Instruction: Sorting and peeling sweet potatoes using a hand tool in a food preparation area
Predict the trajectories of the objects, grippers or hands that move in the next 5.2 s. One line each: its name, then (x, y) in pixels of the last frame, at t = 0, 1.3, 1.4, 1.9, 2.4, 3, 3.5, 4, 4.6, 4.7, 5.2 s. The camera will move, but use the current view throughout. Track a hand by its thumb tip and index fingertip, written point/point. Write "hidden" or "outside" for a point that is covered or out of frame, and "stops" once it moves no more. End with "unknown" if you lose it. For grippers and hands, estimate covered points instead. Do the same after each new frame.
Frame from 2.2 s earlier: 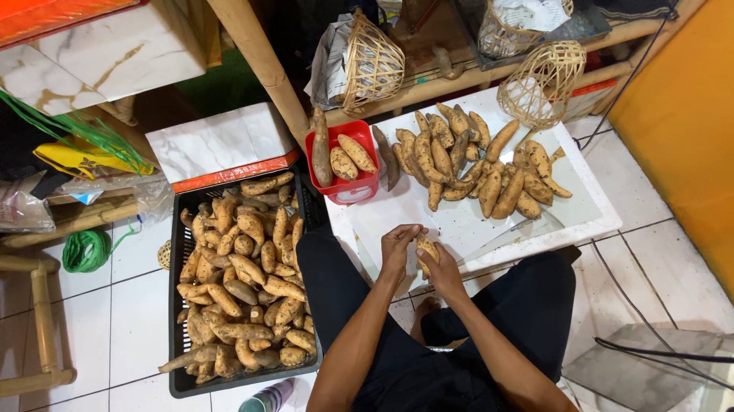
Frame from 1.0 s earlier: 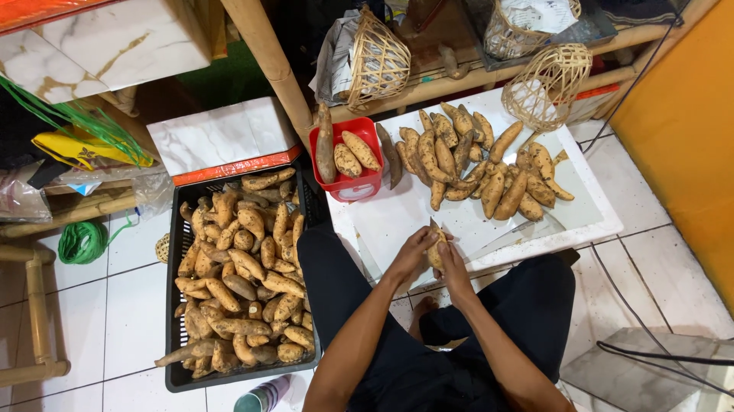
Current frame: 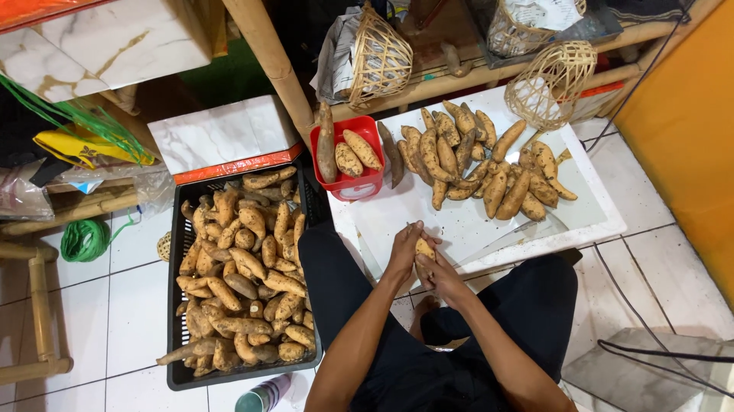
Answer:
small tapered sweet potato: (424, 250) (429, 243) (425, 243) (418, 160) (348, 113) (351, 126) (359, 132) stops
long dark sweet potato: (327, 144) (327, 144) (327, 144) (327, 144) (327, 144) (327, 144) (327, 144) (327, 144) (327, 144) (327, 144) (326, 127)
left hand: (422, 221)/(427, 235) (422, 221)/(435, 227) (417, 222)/(432, 227) (398, 211)/(398, 202) (411, 212)/(417, 212) (376, 190)/(357, 170) (369, 191)/(356, 174) (367, 191)/(356, 175) (352, 183)/(338, 171) (337, 170)/(319, 163) (347, 135)/(316, 115)
right hand: (418, 253)/(417, 257) (423, 252)/(429, 229) (420, 253)/(426, 229) (404, 169)/(417, 155) (340, 130)/(346, 99) (359, 140)/(338, 119) (359, 148)/(348, 132) (362, 146)/(348, 137) (357, 140)/(349, 117) (353, 145)/(348, 119) (354, 136)/(350, 111)

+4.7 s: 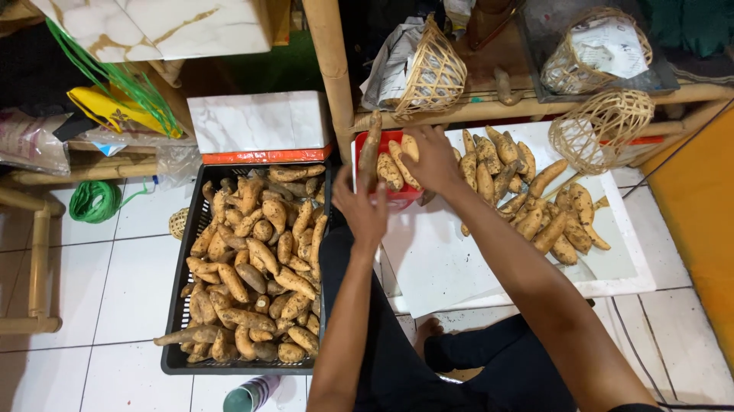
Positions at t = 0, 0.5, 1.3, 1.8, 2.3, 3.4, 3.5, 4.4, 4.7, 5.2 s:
small tapered sweet potato: (409, 147) (413, 143) (405, 142) (388, 158) hidden (410, 112) (412, 112) (386, 165) stops
long dark sweet potato: (369, 151) (373, 135) (365, 140) (368, 141) (367, 140) (367, 143) (367, 142) (365, 148) stops
plump speckled sweet potato: (389, 172) (389, 172) (389, 172) (393, 179) (394, 180) (415, 150) (415, 150) hidden hidden hidden
left hand: (383, 183)/(367, 172) (397, 148)/(369, 122) (370, 135)/(354, 119) (371, 136)/(355, 120) (372, 135)/(355, 122) (371, 135)/(357, 123) (371, 135)/(356, 123) (360, 128)/(350, 122) stops
right hand: (401, 158)/(401, 131) (406, 151)/(408, 125) (413, 132)/(405, 115) (381, 184)/(376, 146) (381, 176)/(386, 162) (398, 123)/(412, 119) (405, 115)/(416, 116) (377, 132)/(376, 127) (383, 145)/(389, 139) (382, 149)/(380, 137)

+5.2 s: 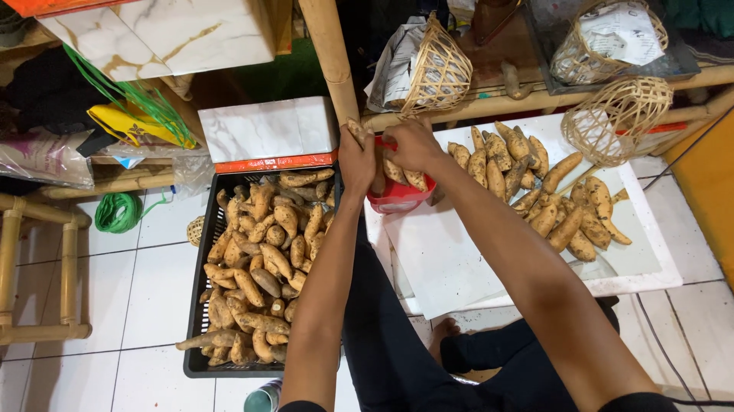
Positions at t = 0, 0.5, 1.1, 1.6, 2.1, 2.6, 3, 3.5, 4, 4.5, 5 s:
crooked sweet potato: (545, 219) (545, 219) (545, 219) (545, 219) (545, 219) (548, 222) (537, 222) (495, 275) (490, 268) (502, 274) (469, 279)
left hand: (368, 129)/(353, 123) (366, 134)/(339, 128) (376, 132)/(352, 132) (366, 136)/(341, 129) (372, 169)/(336, 154) (489, 301)/(488, 296) (477, 283)/(477, 279) (494, 298)/(489, 283) (487, 291)/(488, 297) (471, 262)/(479, 257) (464, 262)/(480, 265)
right hand: (386, 152)/(384, 140) (401, 146)/(407, 128) (407, 137)/(414, 121) (469, 133)/(469, 126) (571, 196)/(568, 195) (537, 232)/(561, 210) (531, 215)/(542, 205) (493, 260)/(509, 252) (486, 266)/(472, 259) (497, 238)/(484, 270) (464, 283)/(459, 296)

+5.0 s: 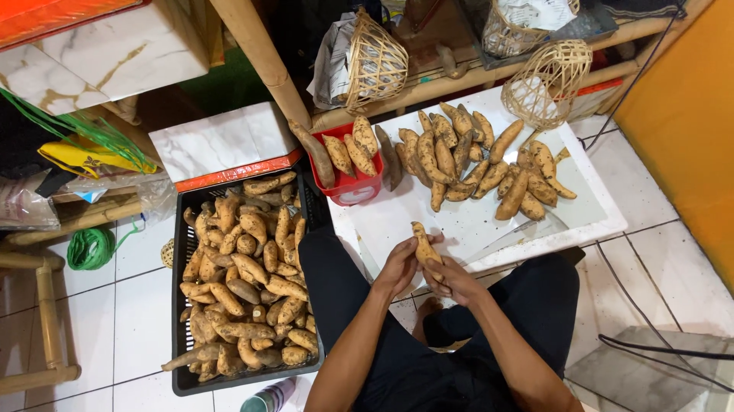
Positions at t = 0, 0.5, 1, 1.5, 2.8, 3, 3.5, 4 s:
crooked sweet potato: (427, 252) (423, 252) (425, 256) (424, 259) (425, 263) (428, 266) (445, 251) (422, 237)
left hand: (418, 237)/(435, 237) (428, 241)/(432, 249) (429, 239)/(437, 247) (433, 247)/(432, 256) (423, 243)/(421, 255) (424, 239)/(421, 260) (451, 256)/(446, 241) (428, 236)/(426, 228)
right hand: (425, 257)/(423, 271) (420, 259)/(422, 270) (424, 262)/(426, 274) (418, 280)/(423, 280) (430, 257)/(414, 272) (438, 262)/(422, 275) (458, 244)/(437, 262) (440, 239)/(444, 232)

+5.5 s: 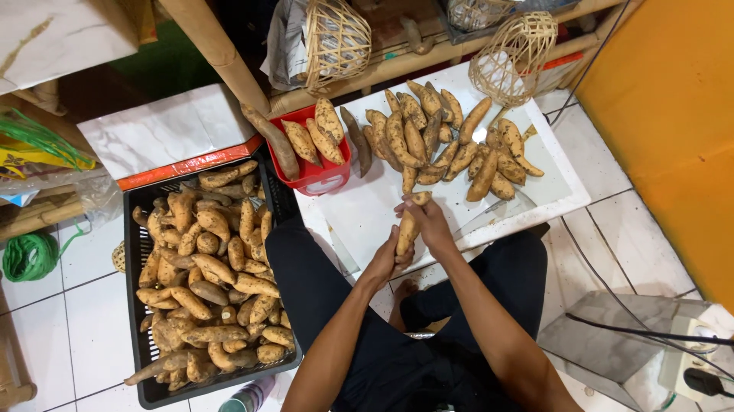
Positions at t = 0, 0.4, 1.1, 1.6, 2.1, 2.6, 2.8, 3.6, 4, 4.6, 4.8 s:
crooked sweet potato: (408, 224) (403, 221) (412, 228) (406, 220) (408, 218) (417, 233) (417, 232) (419, 245) (419, 236) (403, 228) (404, 232)
left hand: (394, 225)/(411, 250) (402, 231)/(410, 244) (395, 228)/(411, 254) (415, 238)/(413, 246) (417, 245)/(411, 245) (405, 241)/(411, 269) (416, 244)/(420, 265) (407, 245)/(430, 259) (422, 246)/(419, 248) (390, 227)/(410, 248) (390, 229)/(411, 253)
right hand: (408, 200)/(400, 200) (387, 216)/(388, 212) (413, 206)/(401, 201) (391, 214)/(393, 213) (398, 211)/(400, 207) (420, 218)/(401, 221) (409, 217)/(401, 221) (417, 244)/(417, 247) (408, 219)/(409, 227) (402, 217)/(396, 212) (408, 217)/(394, 224)

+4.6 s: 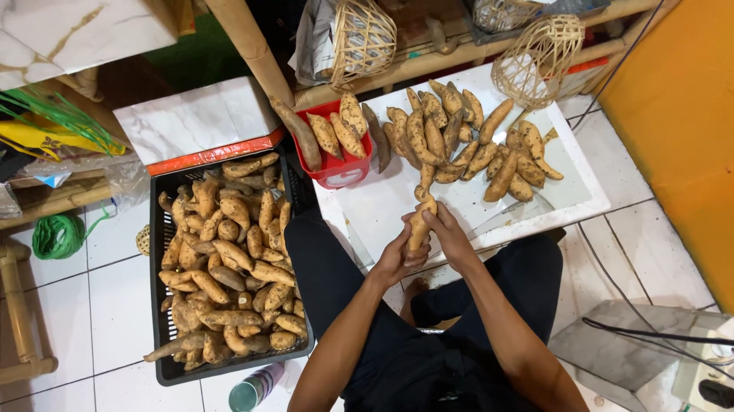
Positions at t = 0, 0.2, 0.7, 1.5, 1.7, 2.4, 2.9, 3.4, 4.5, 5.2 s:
crooked sweet potato: (421, 222) (422, 227) (427, 226) (432, 236) (436, 236) (440, 236) (425, 237) (436, 241) (426, 239) (414, 229)
left hand: (407, 221)/(426, 242) (408, 223)/(427, 248) (431, 242)/(420, 230) (415, 233)/(432, 255) (423, 235)/(435, 254) (440, 249)/(427, 243) (412, 234)/(434, 253) (425, 241)/(438, 261) (424, 233)/(434, 251) (431, 239)/(420, 228)
right hand: (421, 211)/(414, 206) (427, 211)/(412, 218) (422, 213)/(422, 211) (454, 205)/(436, 225) (448, 200)/(443, 227) (448, 201)/(447, 229) (430, 215)/(414, 212) (451, 200)/(437, 231) (442, 206)/(430, 202) (408, 224)/(404, 216)

